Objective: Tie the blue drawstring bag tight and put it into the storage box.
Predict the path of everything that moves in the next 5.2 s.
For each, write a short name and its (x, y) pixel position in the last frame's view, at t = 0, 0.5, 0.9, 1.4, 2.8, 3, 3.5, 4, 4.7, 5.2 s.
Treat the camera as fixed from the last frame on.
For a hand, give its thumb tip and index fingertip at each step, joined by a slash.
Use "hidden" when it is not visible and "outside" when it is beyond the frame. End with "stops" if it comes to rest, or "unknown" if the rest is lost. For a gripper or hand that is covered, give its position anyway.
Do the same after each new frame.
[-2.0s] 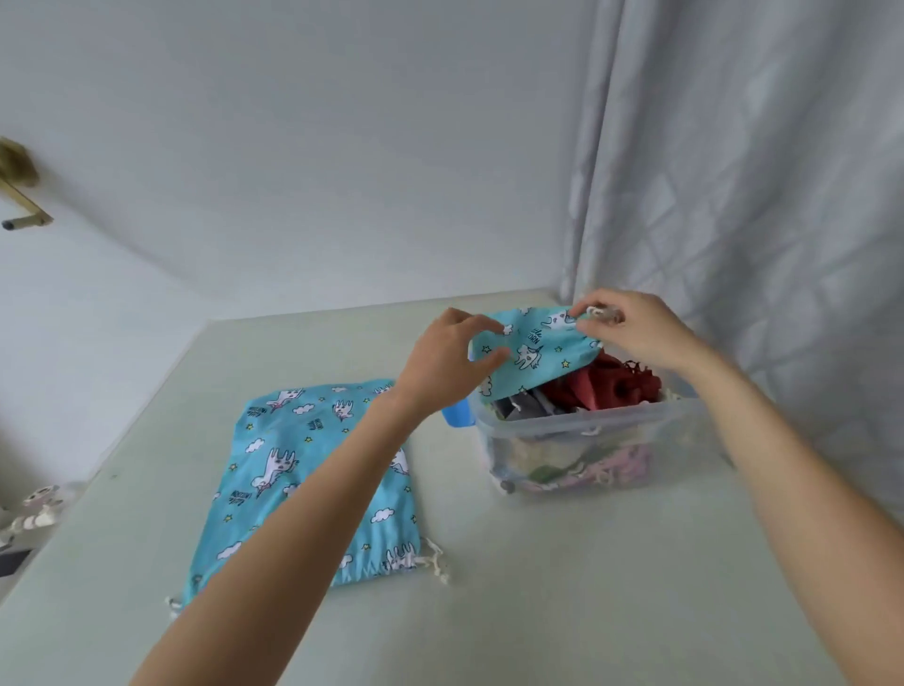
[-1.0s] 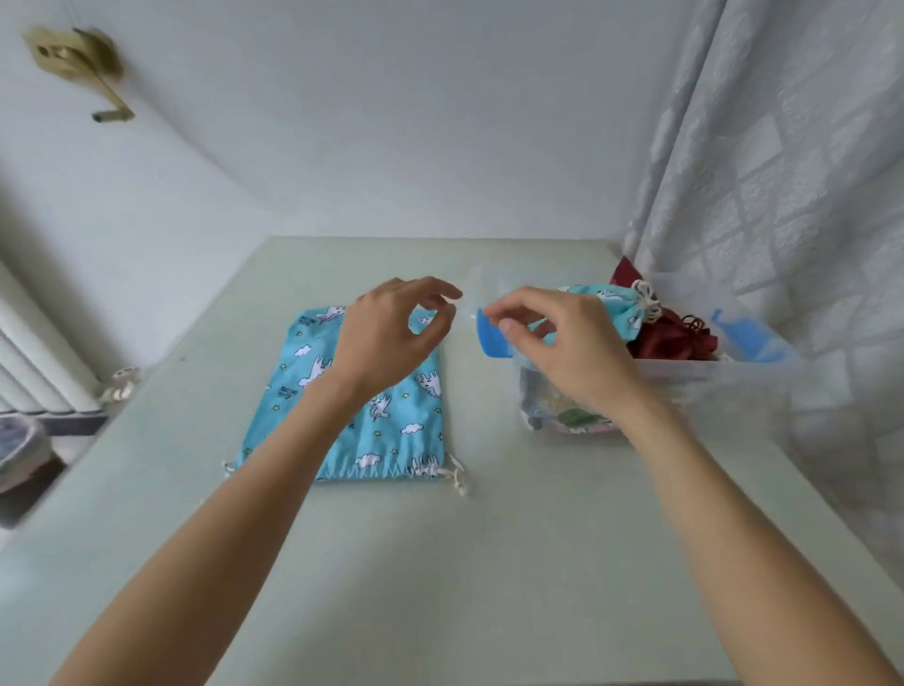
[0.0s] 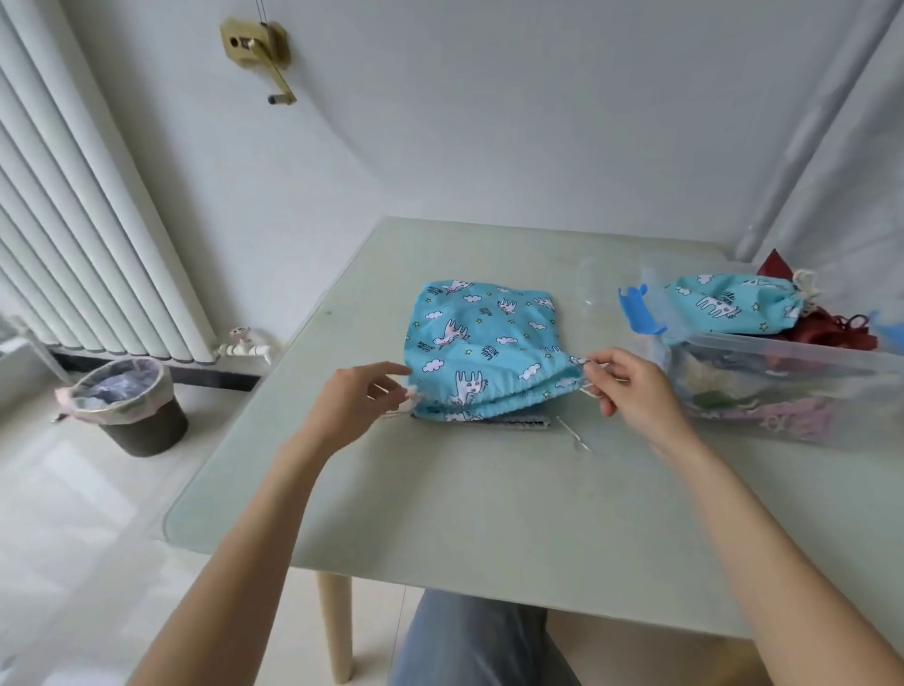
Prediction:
large blue unicorn drawstring bag: (484, 351) (486, 346) (488, 337) (482, 340) (482, 344) (482, 342) (483, 329) stops
left hand: (403, 395)/(412, 374) (403, 367)/(412, 361) (360, 321)/(383, 331) (340, 335)/(356, 344) (503, 269)/(507, 285) (500, 271)/(504, 270) (470, 286)/(484, 296) (481, 294)/(484, 293) (370, 373)/(372, 361) (440, 373)/(440, 373)
right hand: (585, 366)/(582, 371) (597, 398)/(584, 386) (605, 360)/(603, 379) (609, 337)/(623, 367) (482, 310)/(480, 308) (494, 298)/(496, 296) (507, 305)/(501, 301) (514, 291)/(504, 283) (570, 414)/(563, 390) (538, 368)/(539, 382)

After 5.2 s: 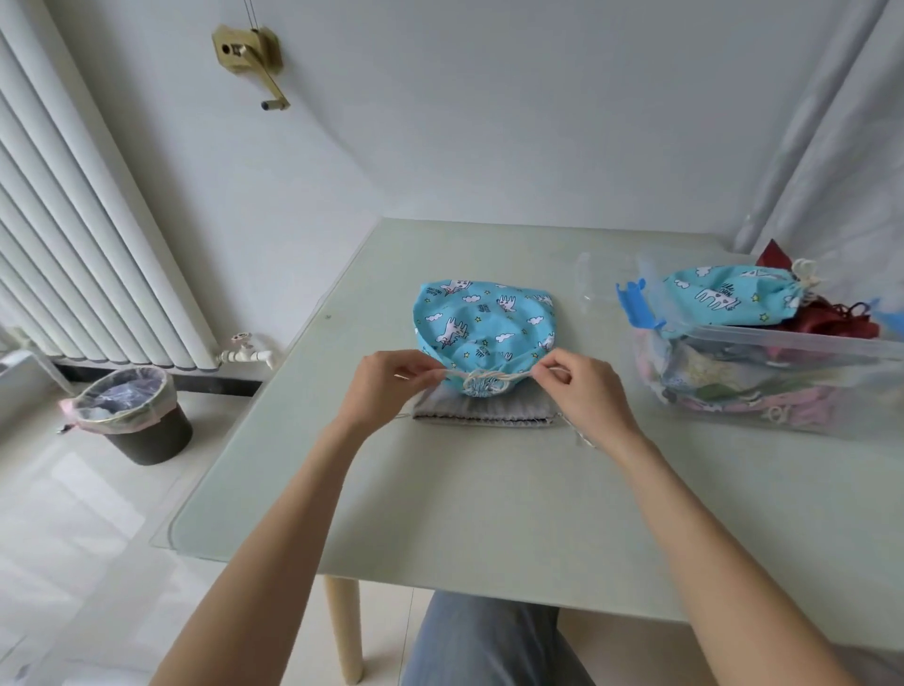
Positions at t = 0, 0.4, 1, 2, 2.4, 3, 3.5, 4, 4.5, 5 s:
large blue unicorn drawstring bag: (483, 331) (485, 331) (485, 327) (489, 319) (487, 317) (488, 314) (487, 313) (486, 313) (484, 317) (485, 321)
left hand: (442, 374)/(442, 374) (395, 377)/(394, 384) (437, 383)/(436, 364) (458, 357)/(474, 331) (485, 377)/(512, 339) (482, 355)/(473, 330) (489, 342)/(491, 361) (480, 348)/(502, 332) (466, 339)/(468, 336) (437, 346)/(440, 352)
right hand: (539, 366)/(541, 380) (569, 378)/(573, 391) (541, 359)/(531, 368) (500, 363)/(487, 349) (497, 357)/(487, 359) (499, 345)/(495, 357) (501, 348)/(502, 342) (497, 338)/(504, 343) (503, 354)/(509, 352) (531, 354)/(540, 362)

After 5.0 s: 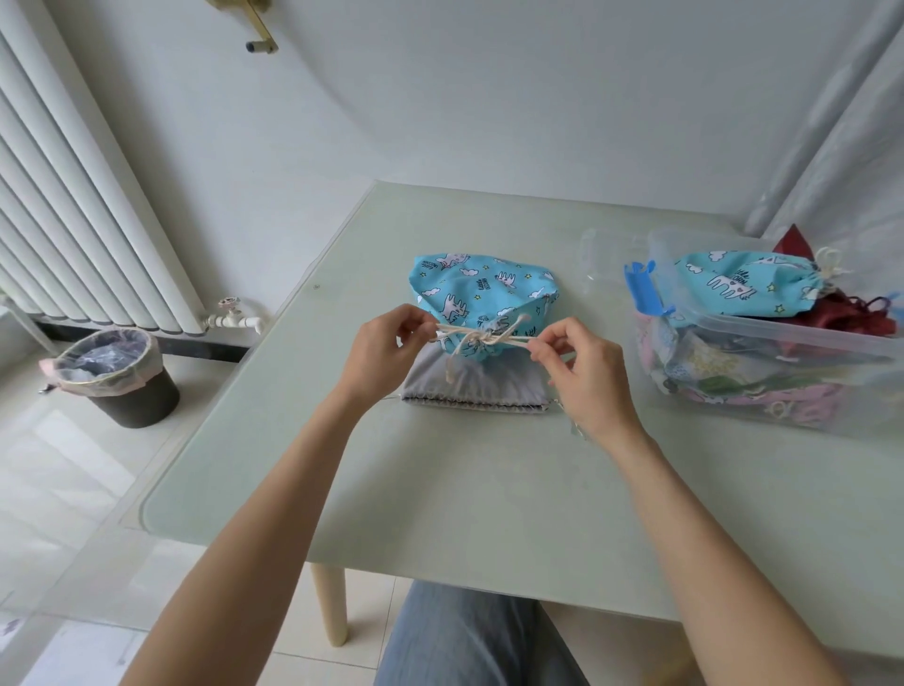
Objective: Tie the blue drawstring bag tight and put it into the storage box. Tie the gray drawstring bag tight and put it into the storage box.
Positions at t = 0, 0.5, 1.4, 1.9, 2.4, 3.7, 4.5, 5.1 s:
large blue unicorn drawstring bag: (483, 300) (483, 307) (480, 296) (485, 260) (762, 217) (765, 315) (773, 303) (773, 303)
gray drawstring bag: (476, 382) (476, 382) (476, 382) (476, 382) (476, 382) (476, 382) (468, 346) (473, 324)
left hand: (430, 325)/(434, 331) (426, 342)/(433, 346) (449, 283)/(413, 259) (451, 228)/(443, 198) (710, 209)/(705, 124) (771, 287)/(776, 254) (396, 391)/(407, 374) (371, 302)/(380, 309)
right hand: (530, 339)/(540, 347) (543, 369)/(553, 374) (498, 268)/(507, 257) (515, 219)/(527, 189) (804, 169)/(820, 130) (837, 286)/(801, 246) (542, 405)/(552, 402) (575, 353)/(584, 364)

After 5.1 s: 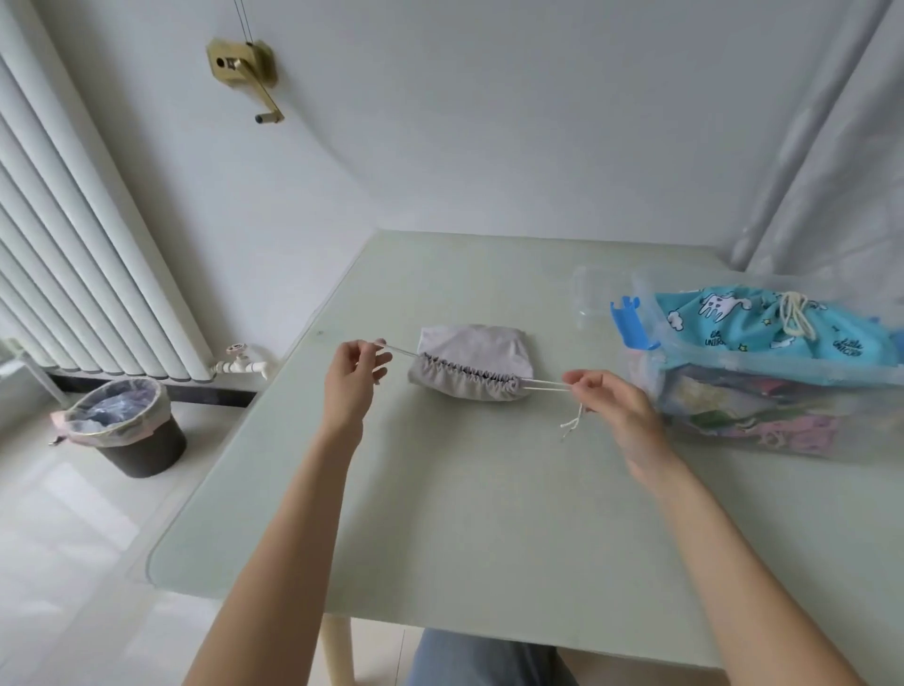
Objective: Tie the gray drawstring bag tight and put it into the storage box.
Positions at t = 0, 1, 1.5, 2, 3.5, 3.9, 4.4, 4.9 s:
gray drawstring bag: (472, 361) (473, 364) (474, 365) (473, 358) (477, 352) (475, 354) (478, 339) (471, 361)
left hand: (371, 346)/(379, 352) (377, 348)/(376, 353) (465, 307)/(463, 306) (469, 267)/(466, 269) (467, 292)/(483, 299) (486, 301)/(490, 302) (428, 264)/(436, 267) (399, 346)/(401, 351)
right hand: (567, 387)/(576, 397) (579, 351)/(584, 364) (508, 297)/(498, 304) (502, 300)/(491, 303) (513, 297)/(512, 293) (504, 291)/(501, 285) (545, 276)/(538, 272) (554, 332)/(555, 325)

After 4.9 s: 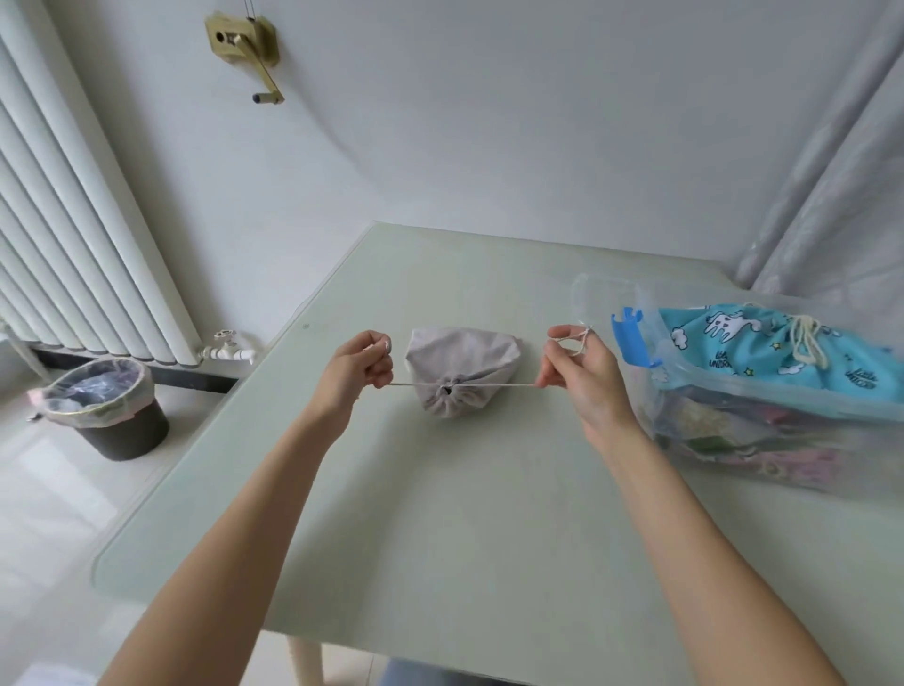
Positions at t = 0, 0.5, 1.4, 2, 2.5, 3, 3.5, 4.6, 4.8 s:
left hand: (384, 348)/(385, 354) (428, 412)/(421, 405) (429, 417)/(430, 428) (426, 435)/(439, 428) (455, 420)/(478, 377) (467, 403)/(461, 383) (474, 427)/(465, 387) (456, 386)/(476, 376) (468, 404)/(483, 396)
right hand: (549, 344)/(551, 337) (509, 421)/(511, 408) (515, 390)/(512, 405) (475, 400)/(461, 394) (472, 401)/(466, 406) (470, 389)/(473, 404) (475, 390)/(468, 398) (492, 383)/(487, 382) (486, 384)/(485, 393)

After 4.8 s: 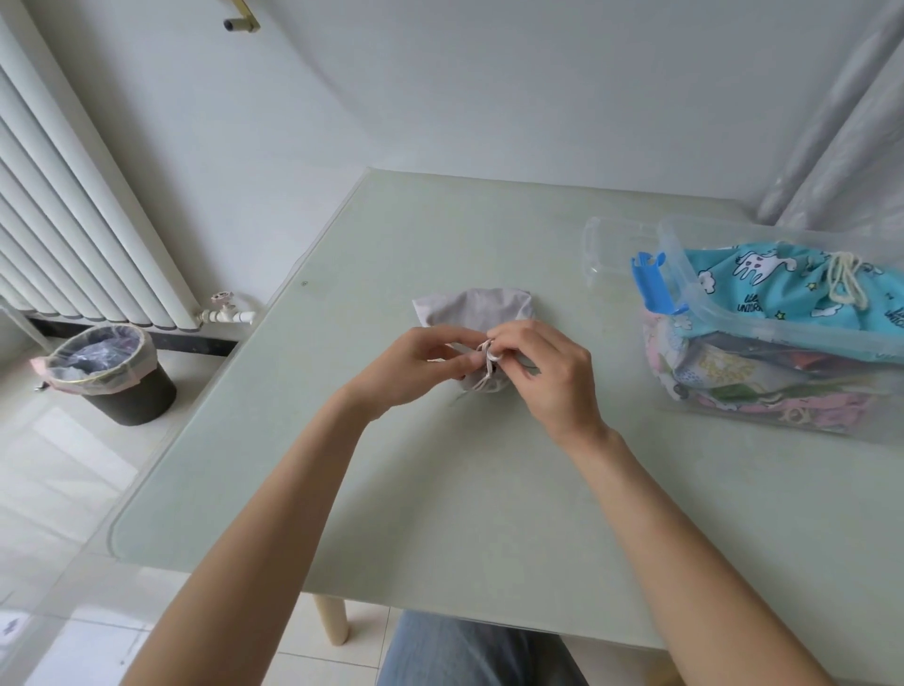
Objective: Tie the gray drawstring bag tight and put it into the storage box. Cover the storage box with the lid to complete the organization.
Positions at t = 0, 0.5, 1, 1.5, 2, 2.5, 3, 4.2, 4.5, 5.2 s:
gray drawstring bag: (476, 320) (475, 329) (478, 338) (486, 353) (497, 335) (523, 323) (809, 230) (835, 273) stops
clear storage box with blue latches: (777, 347) (777, 347) (777, 347) (777, 347) (777, 347) (777, 347) (777, 347) (803, 341) (719, 316) (583, 254)
left hand: (481, 358)/(496, 350) (450, 340)/(454, 344) (435, 346)/(433, 358) (425, 320)/(433, 320) (482, 321)/(471, 287) (495, 281)/(493, 271) (777, 171)/(787, 147) (850, 353)/(867, 315) (704, 302)/(732, 288) (696, 271)/(676, 253)
right hand: (500, 337)/(499, 347) (519, 351)/(527, 347) (533, 360)/(555, 377) (531, 381)/(544, 324) (528, 369)/(517, 346) (586, 341)/(571, 298) outside/(902, 204) outside (883, 298)/(874, 272) (728, 293)/(724, 271)

